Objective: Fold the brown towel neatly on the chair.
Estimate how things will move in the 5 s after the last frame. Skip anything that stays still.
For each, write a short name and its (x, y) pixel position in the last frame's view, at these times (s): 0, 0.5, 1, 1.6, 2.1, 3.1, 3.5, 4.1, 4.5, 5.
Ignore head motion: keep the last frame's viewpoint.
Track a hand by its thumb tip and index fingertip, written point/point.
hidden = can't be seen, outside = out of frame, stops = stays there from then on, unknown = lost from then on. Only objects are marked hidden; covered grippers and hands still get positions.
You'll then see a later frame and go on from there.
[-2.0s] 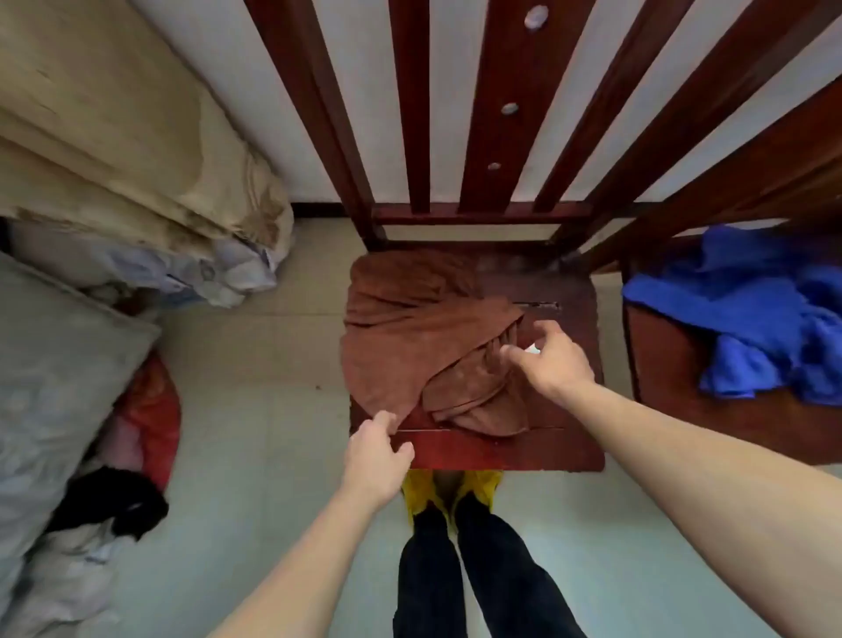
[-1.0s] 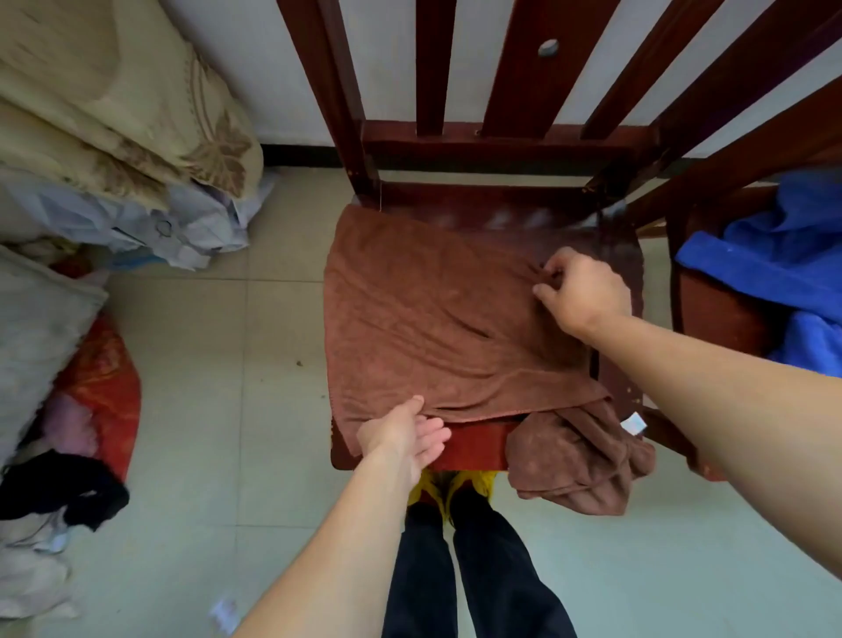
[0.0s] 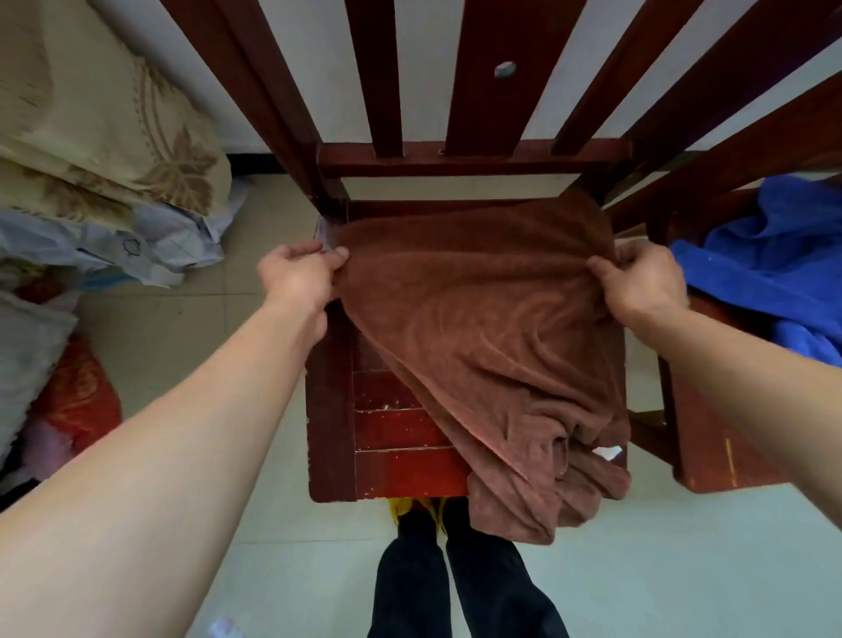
brown towel: (493, 342) (488, 338) (480, 345) (480, 366) (485, 355) (481, 359) (480, 354) (480, 357) (477, 399) outside
left hand: (345, 250)/(321, 244) (460, 383)/(443, 402) (441, 421)/(399, 442) (348, 349)/(337, 326) (392, 481)/(383, 487) (361, 249)/(347, 247) (372, 272)/(359, 237) (369, 485)/(355, 498) (354, 523)/(341, 550) outside
right hand: (586, 253)/(600, 259) (563, 415)/(582, 433) (558, 422)/(581, 414) (594, 328)/(594, 325) (566, 468)/(585, 484) (597, 277)/(613, 262) (588, 283)/(590, 245) (571, 495)/(578, 508) (569, 492)/(590, 489) outside

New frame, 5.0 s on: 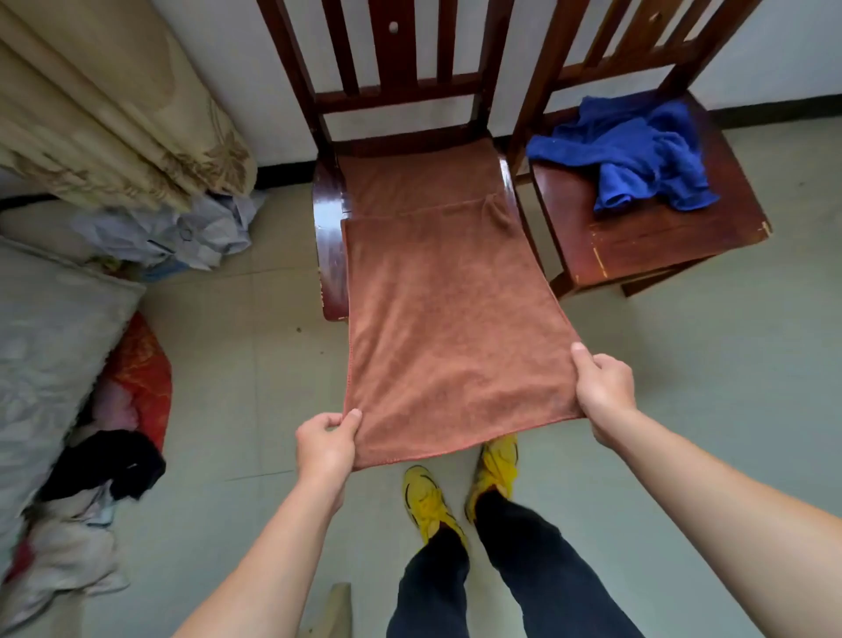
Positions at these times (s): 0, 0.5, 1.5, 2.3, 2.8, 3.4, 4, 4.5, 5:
brown towel: (445, 303) (456, 382) (427, 246) (435, 227) (436, 243) (432, 229) (396, 61) (413, 78) (428, 232)
left hand: (359, 409)/(355, 425) (376, 518)/(383, 534) (338, 278)/(341, 258) (348, 229)/(342, 246) (349, 229)/(345, 223) (337, 219)/(331, 226) (223, 7)/outside (283, 122)/(273, 132) (336, 330)/(333, 329)
right hand: (579, 342)/(576, 381) (591, 475)/(598, 475) (551, 238)/(550, 227) (531, 206)/(529, 206) (477, 181)/(478, 179) (529, 188)/(529, 188) outside (566, 76)/(558, 75) (553, 291)/(549, 287)

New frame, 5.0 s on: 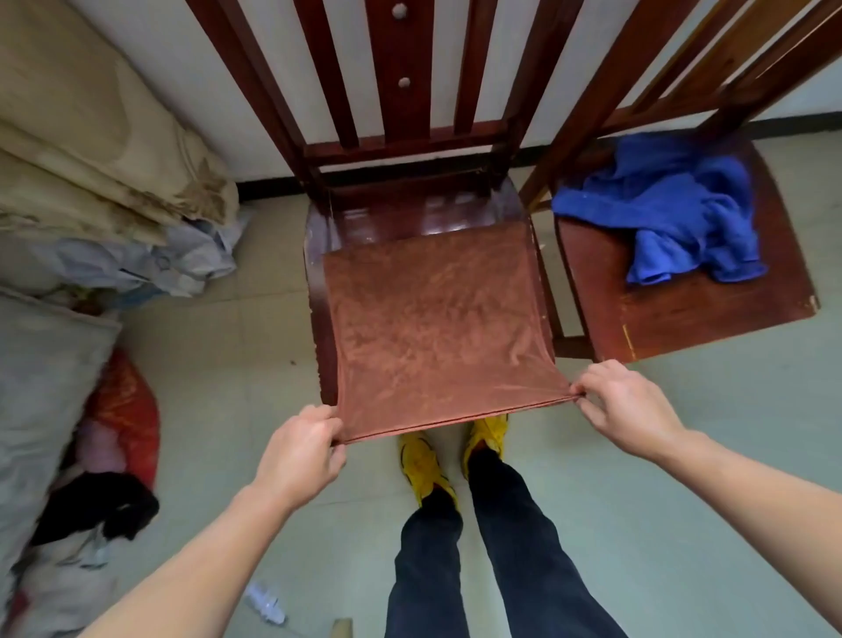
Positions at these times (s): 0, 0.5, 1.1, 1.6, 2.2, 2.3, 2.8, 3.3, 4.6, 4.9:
brown towel: (441, 329) (432, 293) (437, 273) (434, 279) (443, 284) (447, 286) (455, 283) (415, 285) (421, 298) (444, 289)
left hand: (337, 452)/(334, 451) (322, 272)/(322, 269) (382, 253)/(383, 250) (359, 336)/(351, 344) (431, 341)/(432, 257) (438, 346)/(437, 260) (367, 304)/(353, 293) (289, 330)/(287, 321) (418, 269)/(413, 265) (440, 208)/(421, 246)
right hand: (583, 405)/(578, 401) (527, 238)/(526, 233) (474, 216)/(470, 212) (522, 290)/(543, 288) (516, 282)/(534, 288) (521, 286)/(542, 294) (506, 270)/(506, 246) (366, 336)/(377, 300) (437, 326)/(464, 313) (483, 312)/(482, 285)

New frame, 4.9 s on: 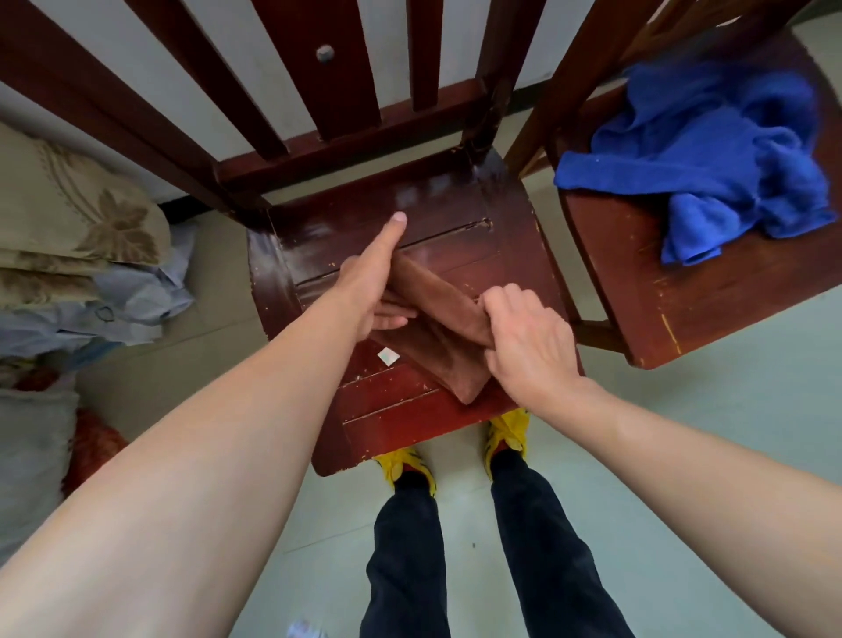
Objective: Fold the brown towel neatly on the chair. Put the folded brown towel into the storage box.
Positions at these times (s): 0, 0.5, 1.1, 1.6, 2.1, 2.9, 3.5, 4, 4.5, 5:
brown towel: (438, 322) (418, 347) (420, 341) (429, 388) outside hidden hidden hidden hidden hidden
left hand: (413, 221)/(398, 267) (369, 315)/(361, 283) (381, 332)/(392, 309) (388, 381)/(407, 348) (604, 637)/(680, 618) unknown
right hand: (491, 343)/(486, 311) (452, 416)/(452, 399) (436, 393)/(443, 375) (438, 416)/(460, 380) outside unknown

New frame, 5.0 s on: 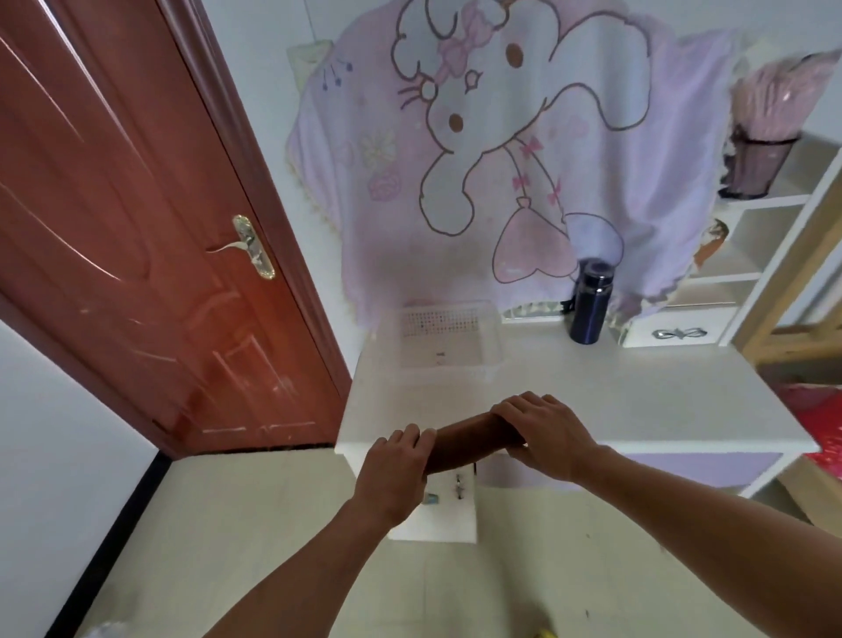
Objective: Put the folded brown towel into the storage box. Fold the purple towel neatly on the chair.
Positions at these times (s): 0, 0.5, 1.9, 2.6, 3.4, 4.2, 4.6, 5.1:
brown towel: (468, 441) (427, 344) (405, 349) (400, 341) hidden hidden hidden hidden
left hand: (427, 464)/(434, 427) (405, 369)/(401, 354) (417, 363)/(421, 367) (371, 372)/(368, 373) outside unknown
right hand: (510, 455)/(498, 421) (447, 333)/(444, 315) (411, 337)/(419, 335) (401, 319)/(404, 322) outside unknown

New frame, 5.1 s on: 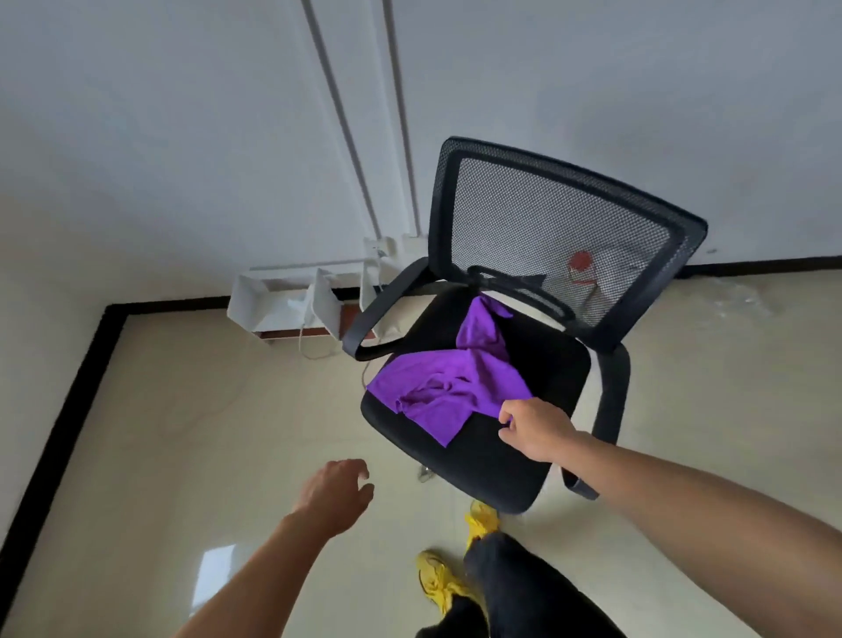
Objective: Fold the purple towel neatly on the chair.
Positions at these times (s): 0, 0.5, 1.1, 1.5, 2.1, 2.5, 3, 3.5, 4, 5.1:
purple towel: (455, 379) (455, 379) (463, 377) (466, 397) (465, 411) (471, 406) (472, 399) (454, 388) (465, 388) (454, 400)
left hand: (369, 480)/(370, 470) (398, 395)/(400, 393) (420, 377)/(421, 375) (405, 394)/(408, 398) (434, 360)/(428, 359) (441, 367)/(443, 361) (451, 334)/(448, 329) (409, 374)/(406, 372) (421, 367)/(420, 366) (446, 344)/(439, 346)
right hand: (500, 428)/(502, 420) (501, 404)/(505, 407) (499, 408)/(500, 408) (497, 458)/(506, 461) (512, 450)/(517, 456) (505, 350)/(514, 367) (549, 382)/(546, 389) (498, 365)/(497, 367) (521, 381)/(515, 393) (515, 376)/(516, 392)

